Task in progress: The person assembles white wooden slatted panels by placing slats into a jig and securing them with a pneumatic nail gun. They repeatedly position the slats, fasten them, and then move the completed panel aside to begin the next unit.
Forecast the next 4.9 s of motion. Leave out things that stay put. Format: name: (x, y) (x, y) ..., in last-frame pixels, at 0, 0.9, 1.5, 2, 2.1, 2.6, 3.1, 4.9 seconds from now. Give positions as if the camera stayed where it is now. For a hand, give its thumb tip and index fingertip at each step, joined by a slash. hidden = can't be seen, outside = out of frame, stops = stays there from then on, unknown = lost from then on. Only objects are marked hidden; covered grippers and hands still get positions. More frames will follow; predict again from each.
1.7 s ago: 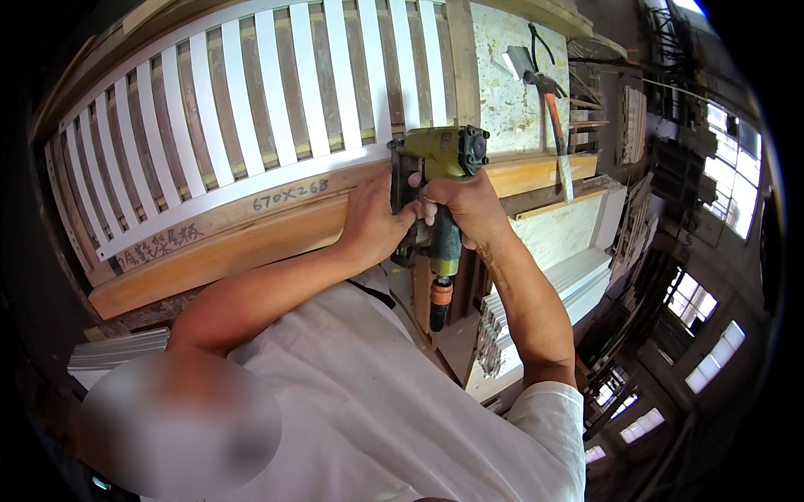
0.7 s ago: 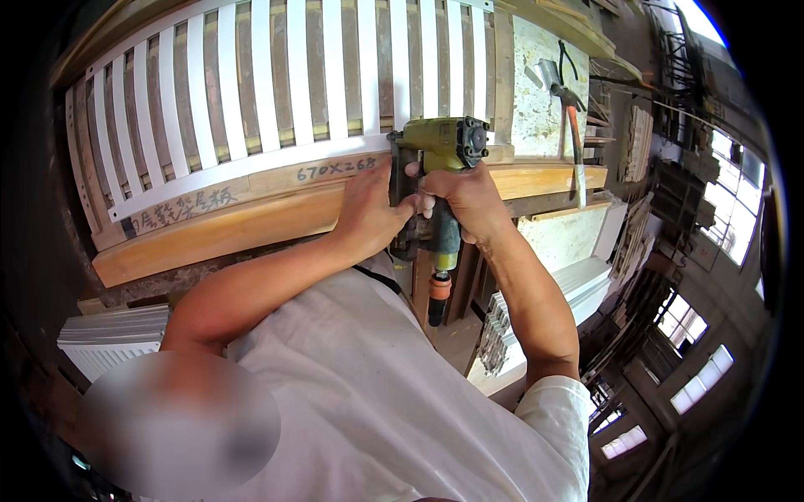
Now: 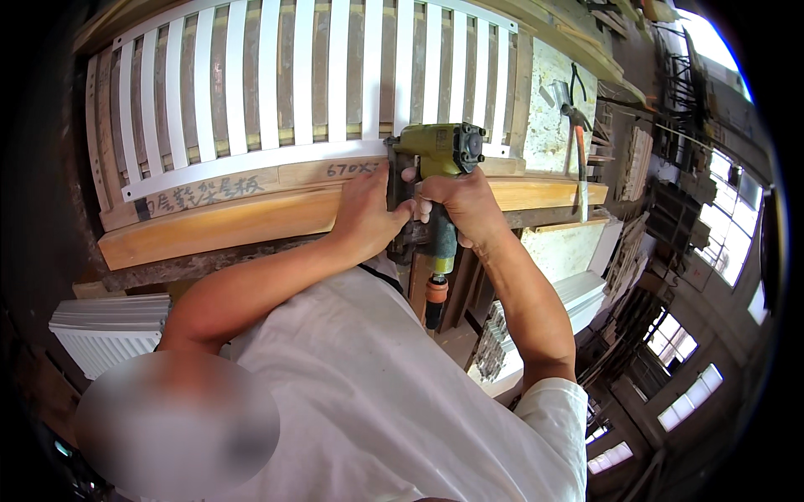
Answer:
green pneumatic nail gun: (433, 173) (391, 170) (355, 171) (321, 173) (320, 174) (286, 176) (254, 174) (185, 178)
left hand: (416, 204)/(396, 168) (375, 208)/(356, 174) (344, 211)/(327, 174) (314, 215)/(297, 178) (314, 215)/(297, 178) (288, 216)/(267, 185) (264, 219)/(238, 187) (212, 215)/(180, 187)
right hand: (423, 187)/(416, 173) (374, 189)/(368, 175) (334, 192)/(327, 177) (299, 194)/(292, 180) (297, 195)/(290, 181) (261, 200)/(258, 192) (233, 206)/(230, 191) (172, 211)/(170, 199)

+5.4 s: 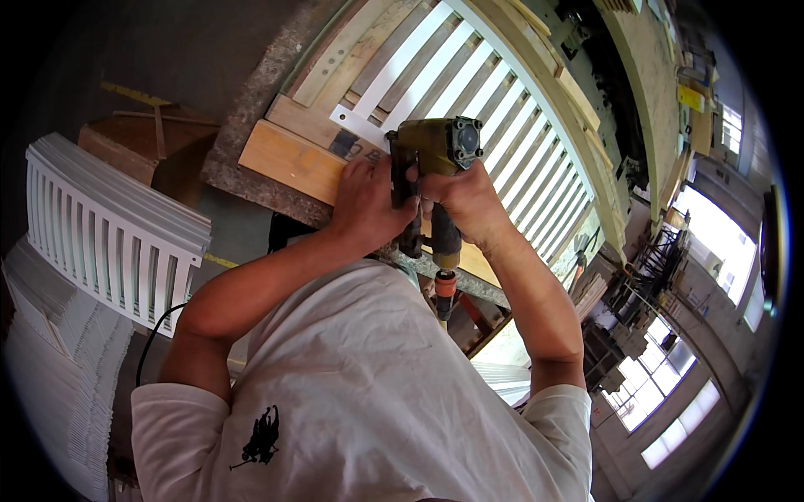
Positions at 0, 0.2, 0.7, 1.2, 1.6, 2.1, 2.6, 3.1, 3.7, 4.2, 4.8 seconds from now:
green pneumatic nail gun: (432, 168) (424, 155) (415, 144) (419, 146) (525, 232) (550, 260) (562, 250) hidden hidden (570, 268) (570, 268)
white slatted panel: (505, 138) (505, 138) (505, 138) (505, 138) (505, 138) (505, 138) (491, 153) (569, 210) (588, 252) (596, 266) (565, 279)
left hand: (412, 205)/(393, 157) (406, 196)/(387, 147) (403, 189)/(373, 138) (389, 180)/(369, 134) (360, 155)/(360, 122) (480, 163)/(491, 139) (518, 107)/(523, 83) (586, 171)/(585, 135) (596, 212)/(600, 178) (590, 192)/(600, 172) (592, 237)/(609, 204)
right hand: (422, 183)/(418, 181) (413, 173)/(407, 166) (401, 160)/(398, 157) (412, 166)/(403, 153) (522, 230)/(529, 221) (552, 262)/(562, 261) (554, 256)/(569, 252) (615, 231)/(623, 224) (619, 250)/(621, 245) (618, 254)/(621, 248) (628, 288)/(633, 278)

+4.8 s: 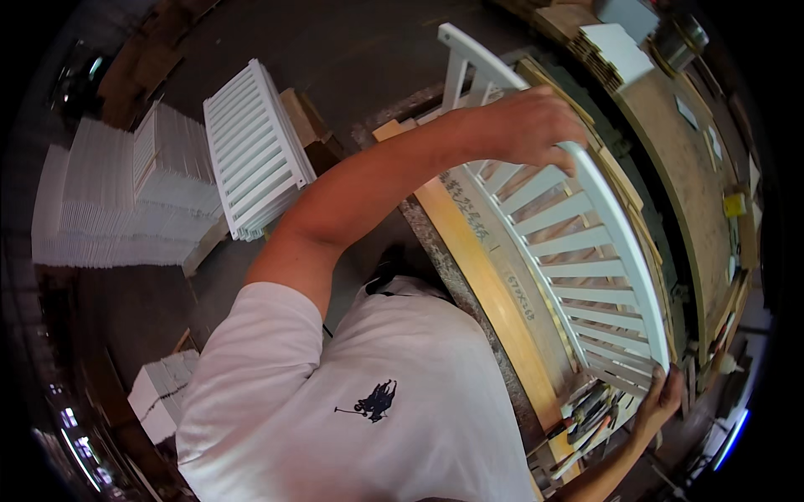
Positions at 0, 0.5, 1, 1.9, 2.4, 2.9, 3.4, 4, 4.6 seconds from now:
white slatted panel: (553, 220) (366, 44) (225, 127) (293, 98) stops
long white rail with end holes: hidden hidden hidden hidden hidden outside (587, 448) (620, 178) (622, 182)
long white rail with end holes: hidden hidden hidden hidden hidden outside (581, 456) (604, 435) (569, 279)
left hand: (568, 173)/(574, 147) (347, 158)/(347, 146) (228, 196)/(229, 192) (428, 195)/(443, 181) (524, 286)/(542, 280) (533, 356)/(549, 356) (566, 438)/(575, 432) (607, 171)/(619, 165) (579, 190)/(596, 166)
right hand: (662, 368)/(668, 362) (547, 152)/(538, 165) (311, 146)/(318, 155) (445, 256)/(492, 243) outside outside (552, 427)/(552, 437) (528, 420)/(529, 424) (540, 370)/(553, 367)

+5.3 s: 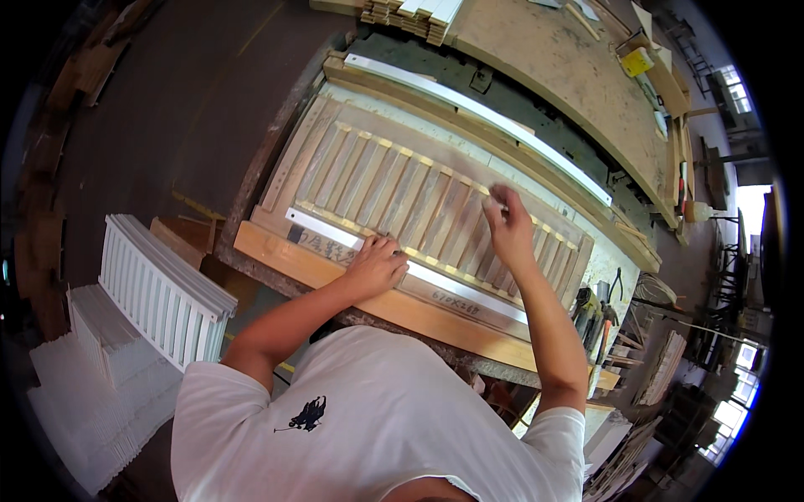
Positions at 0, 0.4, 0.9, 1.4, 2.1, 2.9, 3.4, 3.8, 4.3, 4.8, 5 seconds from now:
bundle of short white slats: hidden outside (487, 117) (453, 229) (538, 254) (523, 247) (517, 241) (514, 241) (496, 230) (472, 222) (473, 221)
left hand: (405, 269)/(405, 261) (409, 277)/(411, 257) (411, 252)/(410, 231) (458, 247)/(455, 238) (538, 272)/(529, 258) (528, 264)/(513, 242) (519, 261)/(506, 239) (515, 259)/(504, 240) (502, 250)/(486, 230) (476, 236)/(466, 215) (471, 235)/(462, 213)
right hand: (487, 202)/(493, 188) (449, 9)/(446, 28) (483, 166)/(478, 169) (439, 286)/(460, 268) (555, 293)/(565, 284) (531, 287)/(547, 276) (523, 283)/(545, 270) (525, 282)/(543, 269) (506, 269)/(518, 253) (482, 271)/(498, 250) (477, 273)/(490, 253)

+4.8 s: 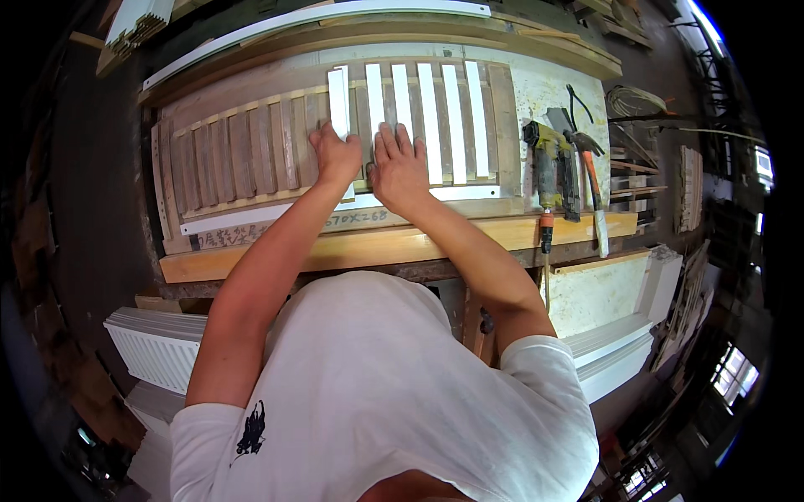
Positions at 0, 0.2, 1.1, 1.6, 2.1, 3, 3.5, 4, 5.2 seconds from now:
bundle of short white slats: hidden hidden hidden outside (232, 144) (259, 140) (264, 135) (245, 139) (208, 154)
left hand: (351, 136)/(333, 123) (345, 139)/(328, 124) (346, 165)/(339, 137) (262, 205)/(246, 180) (249, 153)/(256, 148) (273, 162)/(250, 150) (270, 155)/(251, 146) (248, 158)/(233, 147) (213, 165)/(201, 157)
right hand: (376, 167)/(382, 136) (370, 173)/(375, 144) (321, 131)/(332, 123) outside/(188, 1) (253, 196)/(272, 167) (310, 173)/(318, 144) (275, 176)/(273, 149) (264, 196)/(257, 162) (229, 208)/(222, 167)

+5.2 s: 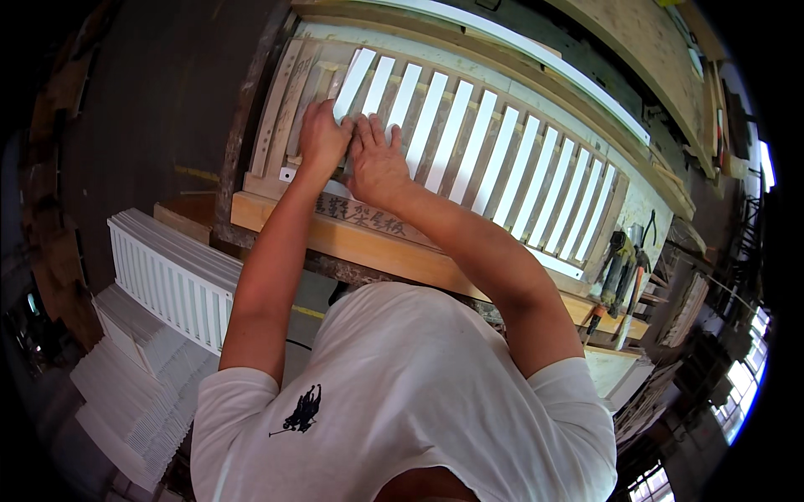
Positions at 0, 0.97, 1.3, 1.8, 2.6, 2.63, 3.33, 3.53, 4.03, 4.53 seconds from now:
long white rail with end holes: (525, 45) (525, 45) (525, 45) (525, 45) (501, 87) (501, 86) (494, 93) (491, 91) (499, 93) (499, 93)
bundle of short white slats: (344, 103) (318, 101) (316, 102) hidden hidden hidden hidden hidden hidden hidden
left hand: (345, 118)/(333, 101) (327, 121)/(323, 100) (338, 136)/(321, 107) (320, 80)/(296, 58) (321, 40)/(310, 25) (320, 42)/(309, 26) (311, 45)/(315, 39) (321, 47)/(319, 37) (477, 153)/(482, 111) (478, 168)/(483, 125)
right hand: (347, 174)/(359, 128) (345, 191)/(356, 147) (343, 193)/(353, 149) (573, 134)/(595, 128) (615, 167)/(616, 163) (614, 167)/(614, 164) (617, 170)/(615, 163) (616, 171)/(615, 165) (568, 186)/(595, 183) (561, 186)/(594, 183)

